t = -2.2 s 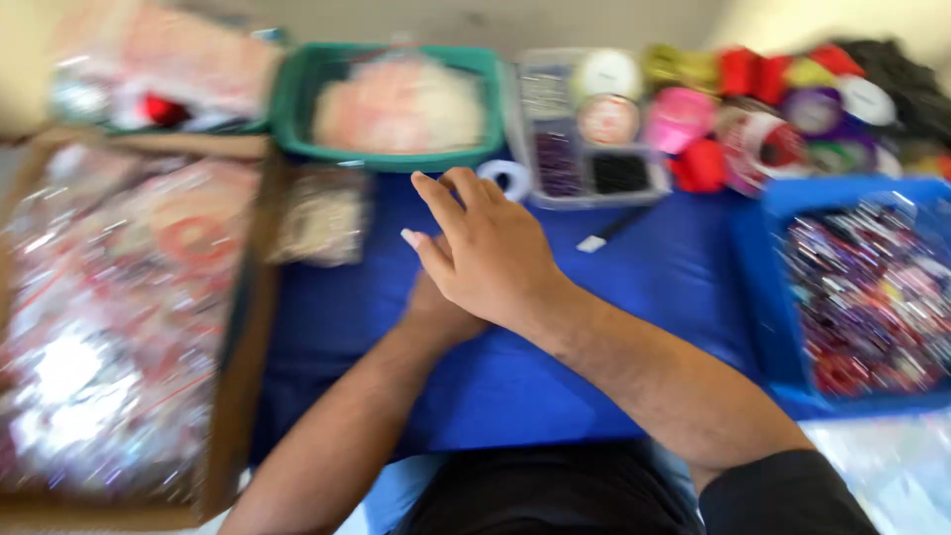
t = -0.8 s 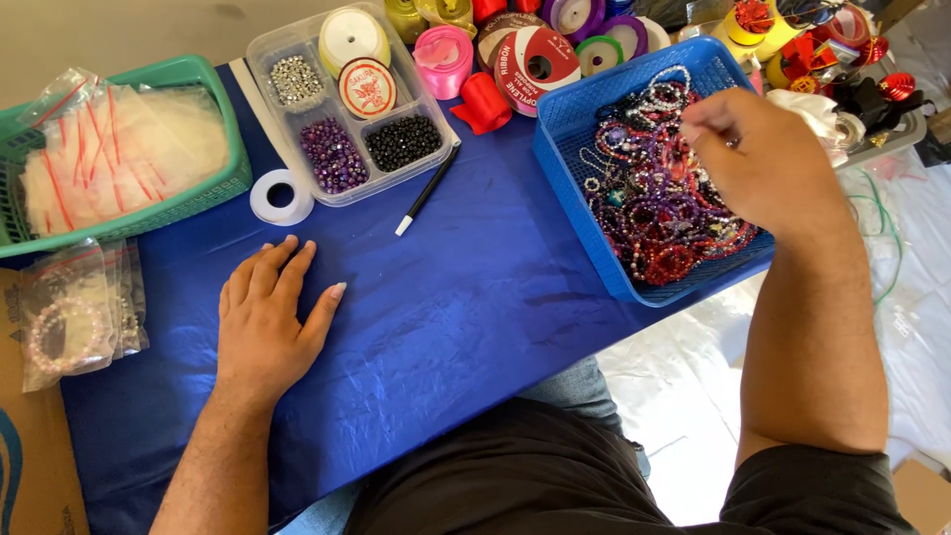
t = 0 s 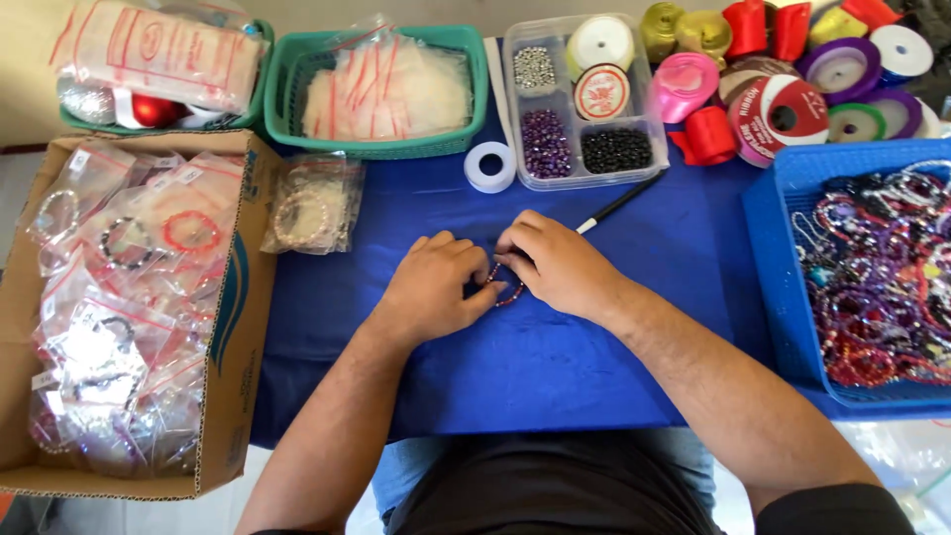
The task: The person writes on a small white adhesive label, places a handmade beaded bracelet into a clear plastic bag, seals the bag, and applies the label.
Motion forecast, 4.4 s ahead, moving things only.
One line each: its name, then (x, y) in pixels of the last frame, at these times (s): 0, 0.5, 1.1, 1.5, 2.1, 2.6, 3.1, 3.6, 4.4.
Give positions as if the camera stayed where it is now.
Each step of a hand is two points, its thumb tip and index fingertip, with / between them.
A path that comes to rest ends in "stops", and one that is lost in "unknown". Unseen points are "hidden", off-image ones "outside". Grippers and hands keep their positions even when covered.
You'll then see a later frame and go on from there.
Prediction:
red and white beaded bracelet: (504, 282) (498, 291) (498, 290) (502, 283) (502, 283) (502, 283) (508, 277) (531, 211) (510, 241)
small clear zip bag: hidden hidden hidden (383, 105) (496, 223) (497, 278) (467, 232) (475, 243) (494, 284)
left hand: (495, 292)/(474, 286) (411, 119)/(381, 114) (386, 95)/(364, 93) (395, 70)/(378, 71) (456, 211)/(449, 204) (505, 265)/(507, 253) (470, 214)/(466, 211) (478, 228)/(476, 213) (509, 275)/(514, 243)
right hand: (504, 262)/(508, 251) (497, 270)/(503, 261) (497, 276)/(504, 263) (500, 266)/(506, 256) (541, 218)/(535, 220) (521, 248)/(538, 263) (509, 316)/(509, 250) (540, 229)/(549, 223) (532, 247)/(536, 217)

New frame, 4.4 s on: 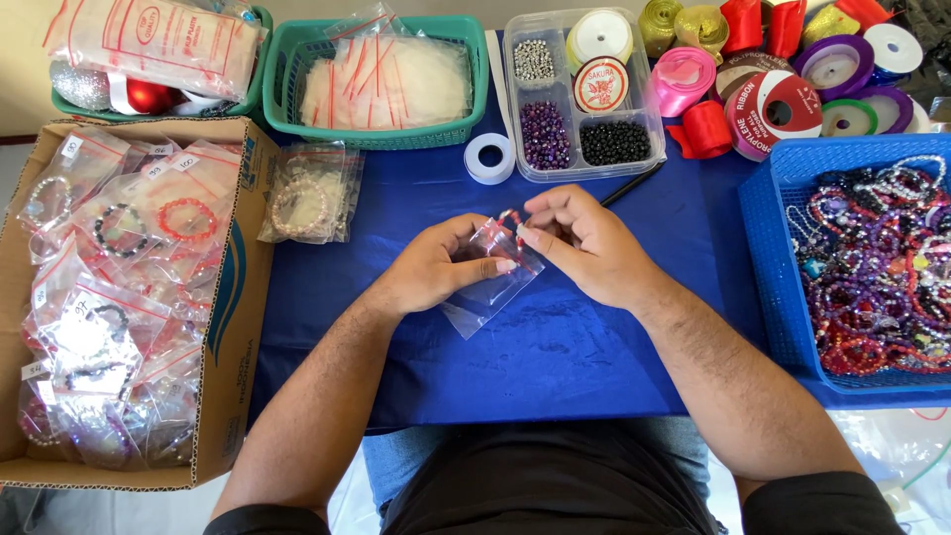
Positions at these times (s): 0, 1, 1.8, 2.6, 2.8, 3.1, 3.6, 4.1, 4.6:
red and white beaded bracelet: (505, 233) (494, 274) (507, 292) (510, 306) (515, 297) (506, 306) (502, 299) (479, 284) (409, 240)
small clear zip bag: (489, 278) (493, 256) (507, 271) (507, 282) (514, 271) (504, 284) (501, 274) (477, 262) (409, 212)
left hand: (504, 268)/(509, 236) (479, 222)/(490, 218) (485, 229)/(498, 232) (497, 246)/(500, 248) (489, 233)/(499, 237) (489, 236)/(500, 241) (478, 227)/(494, 235) (463, 218)/(459, 211) (501, 262)/(490, 215)
right hand: (528, 239)/(532, 209) (530, 234)/(539, 235) (532, 237)/(537, 238) (522, 245)/(526, 249) (532, 234)/(536, 238) (518, 241)/(517, 243) (524, 238)/(531, 241) (499, 270)/(500, 234) (435, 282)/(416, 249)

